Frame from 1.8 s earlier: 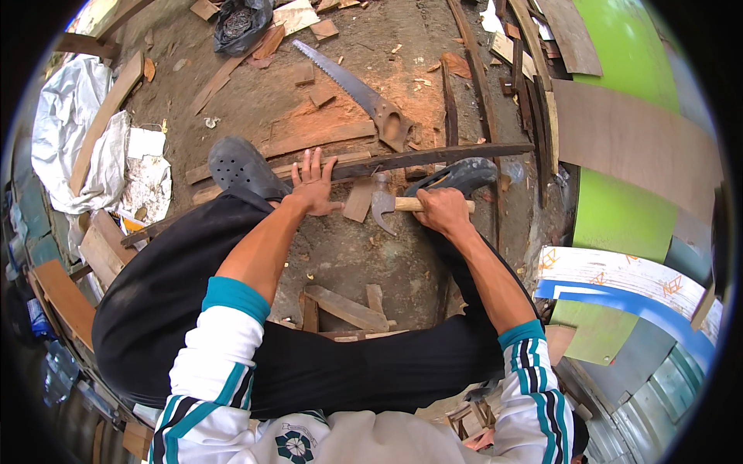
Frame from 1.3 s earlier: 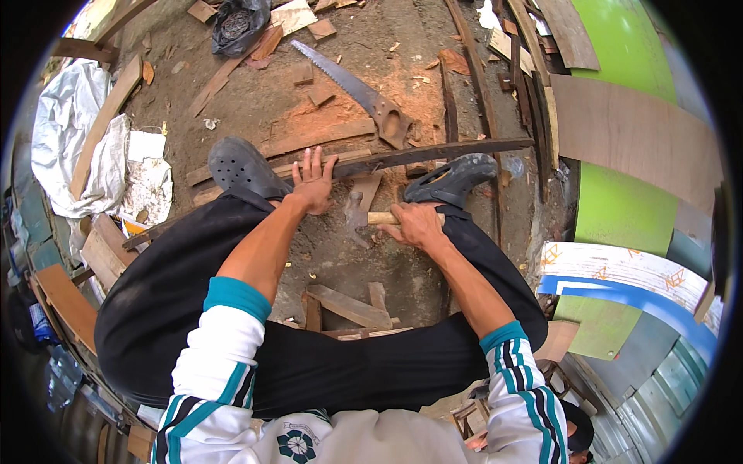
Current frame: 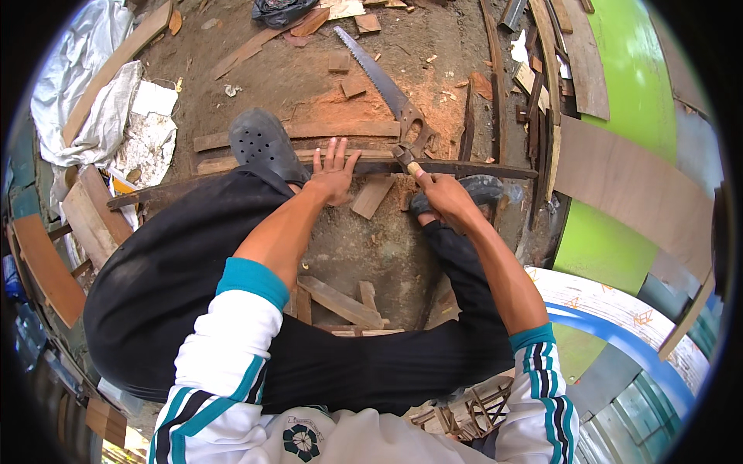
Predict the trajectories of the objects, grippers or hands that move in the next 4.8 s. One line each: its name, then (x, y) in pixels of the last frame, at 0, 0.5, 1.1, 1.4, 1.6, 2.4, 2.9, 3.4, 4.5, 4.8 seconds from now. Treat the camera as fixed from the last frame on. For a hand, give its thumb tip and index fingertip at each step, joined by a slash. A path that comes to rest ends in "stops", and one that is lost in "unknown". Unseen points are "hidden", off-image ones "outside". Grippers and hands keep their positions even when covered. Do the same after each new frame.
claw hammer with wooden handle: (416, 169) (407, 164) (403, 137) (408, 166) (410, 164) (442, 148) (435, 215) (450, 243) (438, 231) (443, 217)
long dark wooden strip: (337, 167) (337, 167) (337, 167) (337, 167) (337, 167) (337, 167) (337, 167) (346, 152) (331, 150) (339, 154)
right hand: (418, 167)/(427, 193) (410, 166)/(414, 188) (402, 134)/(419, 164) (404, 160)/(425, 181) (411, 161)/(424, 186) (449, 143)/(435, 167) (446, 205)/(424, 218) (461, 239)/(436, 252) (438, 224)/(421, 234) (438, 210)/(426, 224)

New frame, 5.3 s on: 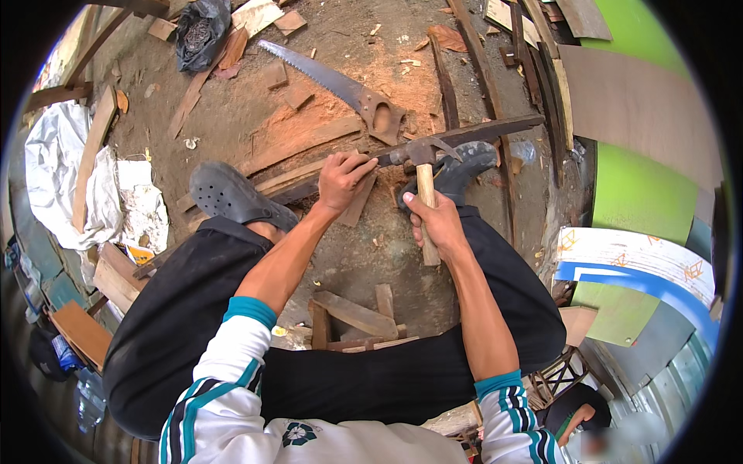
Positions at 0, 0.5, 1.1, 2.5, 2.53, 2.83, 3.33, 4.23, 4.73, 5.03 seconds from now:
claw hammer with wooden handle: (426, 189) (417, 198) (409, 203) (405, 206) (407, 207) (413, 202) (404, 211) (399, 207) stops
left hand: (373, 171)/(374, 162) (371, 174)/(373, 164) (368, 176)/(372, 166) (368, 177)/(370, 169) (370, 177)/(371, 169) (373, 172)/(369, 165) (347, 184)/(337, 145) stops
right hand: (405, 194)/(413, 204) (403, 208)/(411, 211) (393, 215)/(402, 219) (383, 219)/(393, 224) (383, 220)/(393, 225) (389, 211)/(397, 220) (386, 216)/(393, 213) (387, 220)/(393, 212) (385, 219)/(390, 214) (384, 222)/(391, 220)

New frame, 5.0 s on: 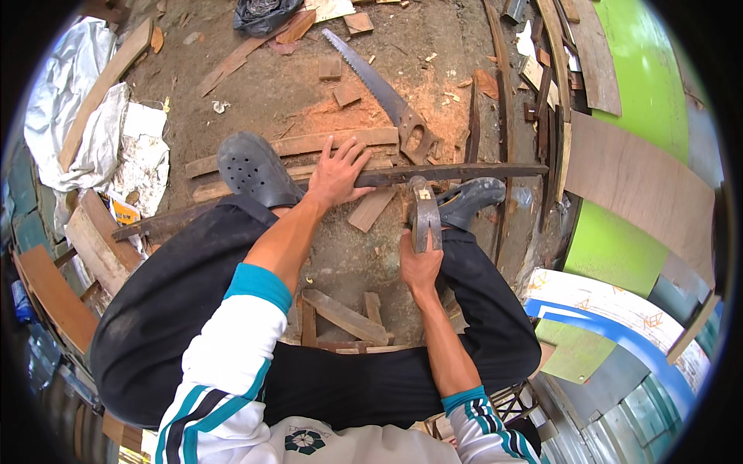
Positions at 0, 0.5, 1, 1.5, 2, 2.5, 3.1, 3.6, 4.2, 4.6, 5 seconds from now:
claw hammer with wooden handle: (423, 220) (422, 226) (433, 221) (421, 241) (421, 214) (425, 218) (479, 291) (471, 289) (466, 289) stops
long dark wooden strip: (342, 180) (340, 180) (341, 176) (344, 180) (347, 180) (347, 178) (366, 175) (369, 166) (380, 167) (384, 167) (389, 160)
left hand: (372, 188)/(369, 150) (373, 192)/(370, 153) (372, 185)/(368, 146) (374, 190)/(371, 156) (370, 190)/(368, 156) (366, 187)/(364, 154) (390, 161)/(377, 153) (384, 153)/(370, 150) (410, 120)/(401, 116) (427, 129)/(408, 120) (418, 142)/(397, 145)
right hand: (406, 233)/(411, 233) (406, 236)/(409, 235) (415, 224)/(419, 230) (425, 249)/(429, 243) (425, 222)/(435, 218) (426, 224)/(438, 217) (493, 305)/(502, 300) (486, 305)/(495, 300) (482, 302)/(486, 298) (484, 298)/(484, 297) (475, 295)/(472, 297)

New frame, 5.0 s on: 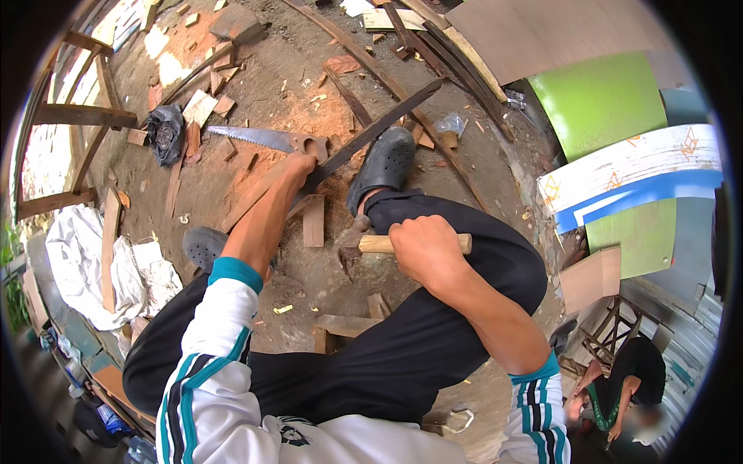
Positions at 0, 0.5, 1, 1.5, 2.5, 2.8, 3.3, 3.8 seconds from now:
claw hammer with wooden handle: (385, 244) (380, 243) (375, 234) (386, 242) (338, 236) (338, 242) (329, 252) (334, 268)
long dark wooden strip: (309, 181) (300, 186) (293, 187) (267, 220) (172, 251) (155, 257) (161, 259) (173, 256)
left hand: (317, 152)/(309, 165) (320, 160)/(305, 155) (304, 186)/(296, 167) (240, 228)/(256, 239) (192, 217)/(201, 208) (171, 222)/(191, 197) (177, 223)/(195, 201) (178, 229)/(196, 207)
right hand: (406, 246)/(406, 248) (398, 248)/(399, 248) (397, 237)/(396, 235) (410, 241)/(409, 232) (365, 229)/(365, 218) (361, 235)/(364, 223) (352, 239)/(355, 231) (315, 235)/(320, 228)

